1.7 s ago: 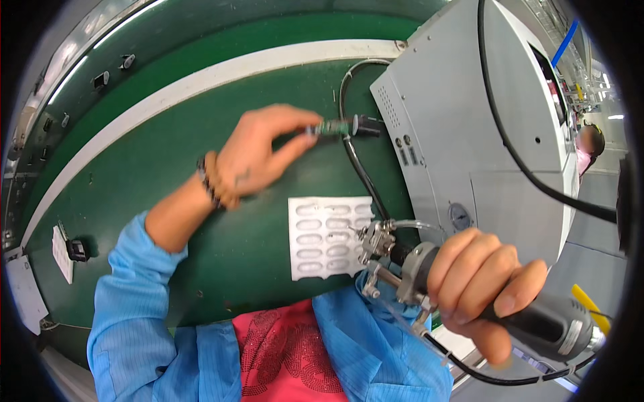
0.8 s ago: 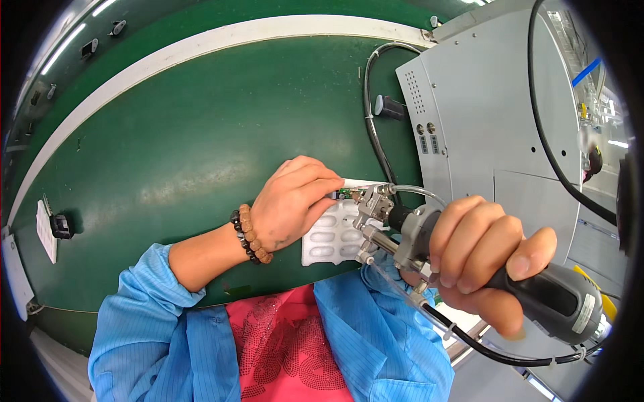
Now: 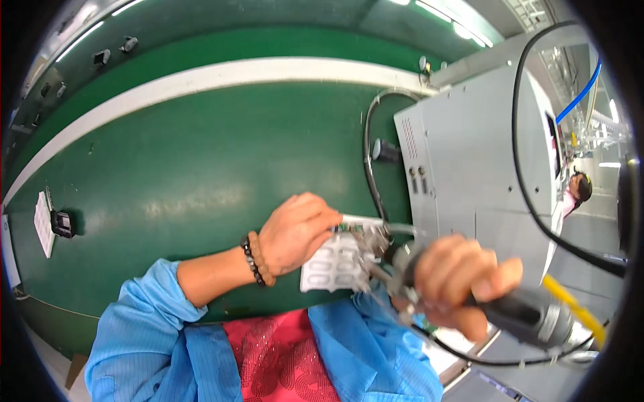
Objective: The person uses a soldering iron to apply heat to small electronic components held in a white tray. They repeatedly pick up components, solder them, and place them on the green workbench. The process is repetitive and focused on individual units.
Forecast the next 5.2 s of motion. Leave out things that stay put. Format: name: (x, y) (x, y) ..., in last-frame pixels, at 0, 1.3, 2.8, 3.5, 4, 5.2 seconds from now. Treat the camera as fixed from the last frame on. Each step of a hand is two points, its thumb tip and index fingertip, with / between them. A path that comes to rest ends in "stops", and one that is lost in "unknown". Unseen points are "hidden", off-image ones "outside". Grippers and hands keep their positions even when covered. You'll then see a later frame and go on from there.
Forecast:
gray corded electric driver tool: (473, 291) (476, 278) (474, 285) (459, 275) (453, 271) (472, 312)
white molded tray: (337, 256) (337, 256) (337, 256) (337, 256) (337, 256) (305, 211)
small circuit board module: (348, 228) (94, 64) stops
small circuit board module: (425, 66) (417, 64) (346, 221) (341, 222) (340, 225) (218, 42)
left hand: (329, 236)/(339, 219) (403, 69)/(412, 61) (332, 231)/(340, 212) (332, 232)/(340, 214) (332, 233)/(342, 216) (317, 246)/(329, 228)
right hand: (465, 352)/(483, 293) (497, 355)/(506, 308) (476, 343)/(491, 279) (465, 338)/(481, 272) (448, 330)/(472, 267) (474, 353)/(485, 305)

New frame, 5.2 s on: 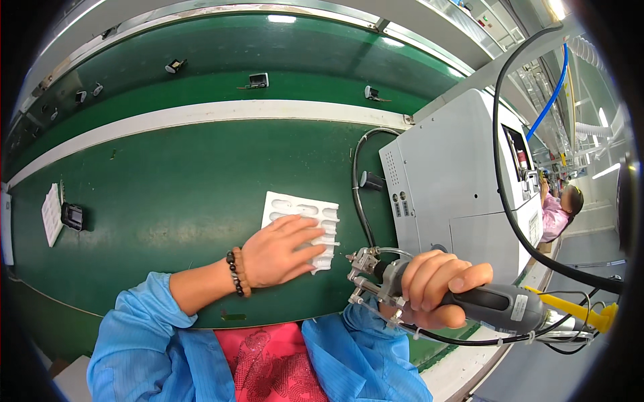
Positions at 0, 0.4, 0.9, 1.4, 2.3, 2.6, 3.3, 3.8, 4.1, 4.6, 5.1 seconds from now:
gray corded electric driver tool: (448, 291) (432, 287) (425, 283) (416, 273) (387, 320) (395, 308) (407, 290) (404, 271) (406, 274) (412, 277) (420, 278)
right hand: (456, 329)/(459, 286) (442, 322)/(444, 278) (430, 317)/(437, 271) (417, 297)/(425, 251) (372, 325)/(397, 294) (384, 325)/(404, 283) (392, 302)/(414, 262) (391, 273)/(407, 244) (404, 279)/(413, 248) (417, 282)/(425, 245) (431, 285)/(439, 246)

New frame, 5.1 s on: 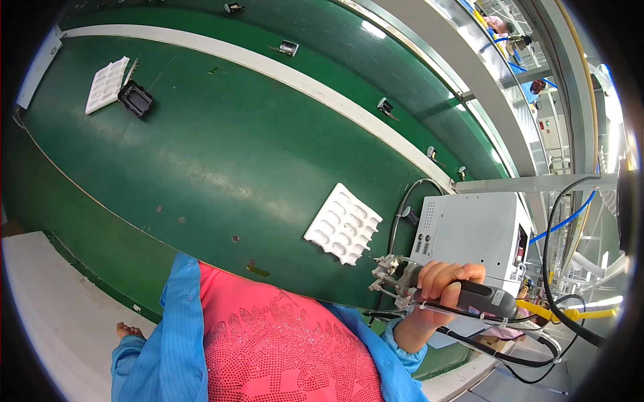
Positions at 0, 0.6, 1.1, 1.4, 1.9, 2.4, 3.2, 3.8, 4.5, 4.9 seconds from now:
gray corded electric driver tool: (448, 288) (445, 292) (448, 299) (443, 298) (446, 300) (447, 302) (453, 304) (443, 327) (453, 316) (453, 299)
small circuit board module: (385, 107) (385, 107) (385, 107) (385, 107) (385, 107) (385, 107) (385, 107) (353, 70) (385, 204) (366, 228)
left hand: (138, 287)/(143, 283) (87, 302)/(90, 296) (45, 222)/(49, 230) (50, 231)/(55, 240) (58, 235)/(63, 243) (57, 241)/(63, 248) (254, 76)/(253, 67) (325, 73)/(332, 65) (349, 197)/(360, 193) (329, 232)/(340, 220)
right hand: (456, 293)/(463, 274) (451, 296)/(458, 279) (452, 301)/(461, 287) (452, 298)/(457, 286) (445, 295)/(458, 284) (449, 298)/(460, 287) (447, 306)/(459, 292) (423, 336)/(438, 319) (427, 320)/(450, 307) (440, 306)/(447, 284)

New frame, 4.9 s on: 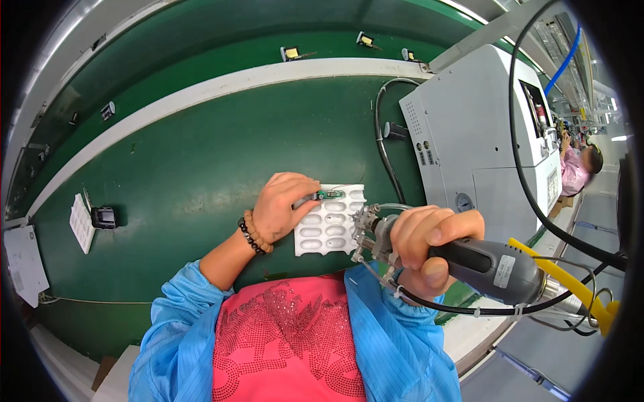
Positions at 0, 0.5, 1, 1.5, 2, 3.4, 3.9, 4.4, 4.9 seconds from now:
gray corded electric driver tool: (453, 256) (406, 212) (392, 206) (385, 194) (464, 276) (450, 267) (408, 214) (395, 208) (389, 206)
small circuit board module: (327, 195) (314, 190) (311, 189) (308, 189) (286, 173) (135, 39) stops
small circuit board module: (291, 53) (291, 53) (291, 53) (291, 53) (291, 53) (331, 195) (328, 195) (324, 194) (321, 193)
left hand: (315, 204)/(318, 187) (316, 209)/(315, 193) (316, 208)/(316, 194) (317, 207)/(317, 193) (290, 181)/(287, 167) (320, 205)/(321, 189) stops
right hand: (430, 279)/(442, 232) (416, 263)/(416, 203) (384, 259)/(399, 193) (395, 241)/(403, 189) (479, 338)/(487, 280) (434, 320)/(450, 260) (415, 256)/(413, 198) (398, 254)/(408, 192) (390, 248)/(398, 194)

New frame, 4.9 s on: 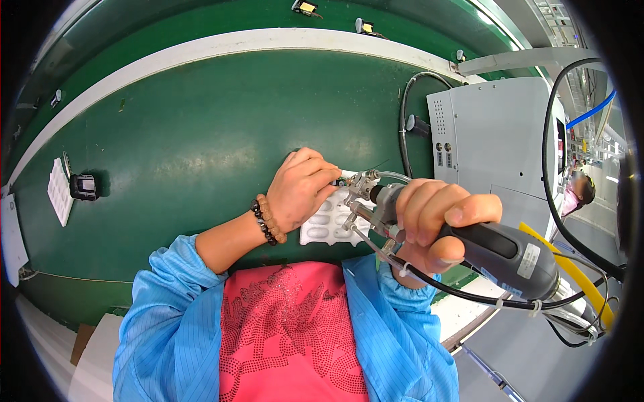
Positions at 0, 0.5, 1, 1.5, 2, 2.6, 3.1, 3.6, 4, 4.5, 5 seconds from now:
gray corded electric driver tool: (453, 231) (483, 277) (492, 307) (492, 300) (487, 278) (453, 233) (443, 234) (442, 227) (500, 304) (499, 306) (492, 302)
small circuit board module: (341, 181) (344, 185) outside outside stops
small circuit board module: (305, 7) (305, 7) (305, 7) outside (364, 185) (341, 180) (338, 181) (338, 183) (350, 191) outside outside
small circuit board module: (364, 27) (364, 27) (364, 27) (364, 27) (364, 27) (364, 27) (364, 27) (364, 27) (364, 27) (364, 27) (376, 109)
left hand: (331, 190)/(338, 175) (333, 189)/(337, 174) (235, 3)/outside (287, 15)/(284, 3) (336, 188)/(343, 173) (334, 193)/(336, 175) (332, 194)/(336, 176) (333, 194)/(337, 176) (336, 192)/(338, 174) (248, 19)/(249, 3) (317, 101)/(320, 84)
right hand: (452, 277)/(458, 217) (490, 325)/(504, 271) (489, 356)/(503, 310) (478, 349)/(495, 302) (478, 336)/(494, 279) (456, 303)/(469, 237) (444, 306)/(459, 236) (429, 280)/(452, 219) (516, 361)/(529, 312) (493, 350)/(504, 305) (482, 347)/(496, 299)

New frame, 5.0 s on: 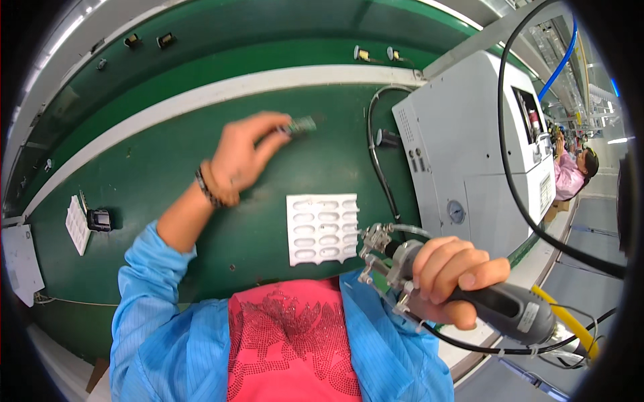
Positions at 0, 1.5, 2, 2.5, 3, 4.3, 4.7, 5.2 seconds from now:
gray corded electric driver tool: (461, 286) (392, 227) (380, 221) (457, 280) (467, 297) (418, 238) (397, 225) (393, 222)
small circuit board module: (298, 127) (305, 202) (300, 204) (303, 207) hidden (132, 93) stops
small circuit board module: (361, 53) (361, 53) (361, 53) (361, 53) (361, 53) (328, 206) stops
left hand: (282, 133)/(283, 118) (314, 217)/(316, 202) (314, 217)/(317, 202) (314, 212)/(314, 197) (232, 69)/(227, 52) (316, 215)/(320, 198) stops
right hand: (457, 338)/(467, 284) (377, 274)/(394, 212) (355, 257)/(371, 206) (480, 341)/(486, 278) (457, 351)/(467, 296) (434, 292)/(434, 231) (411, 276)/(413, 214) (401, 274)/(406, 214)

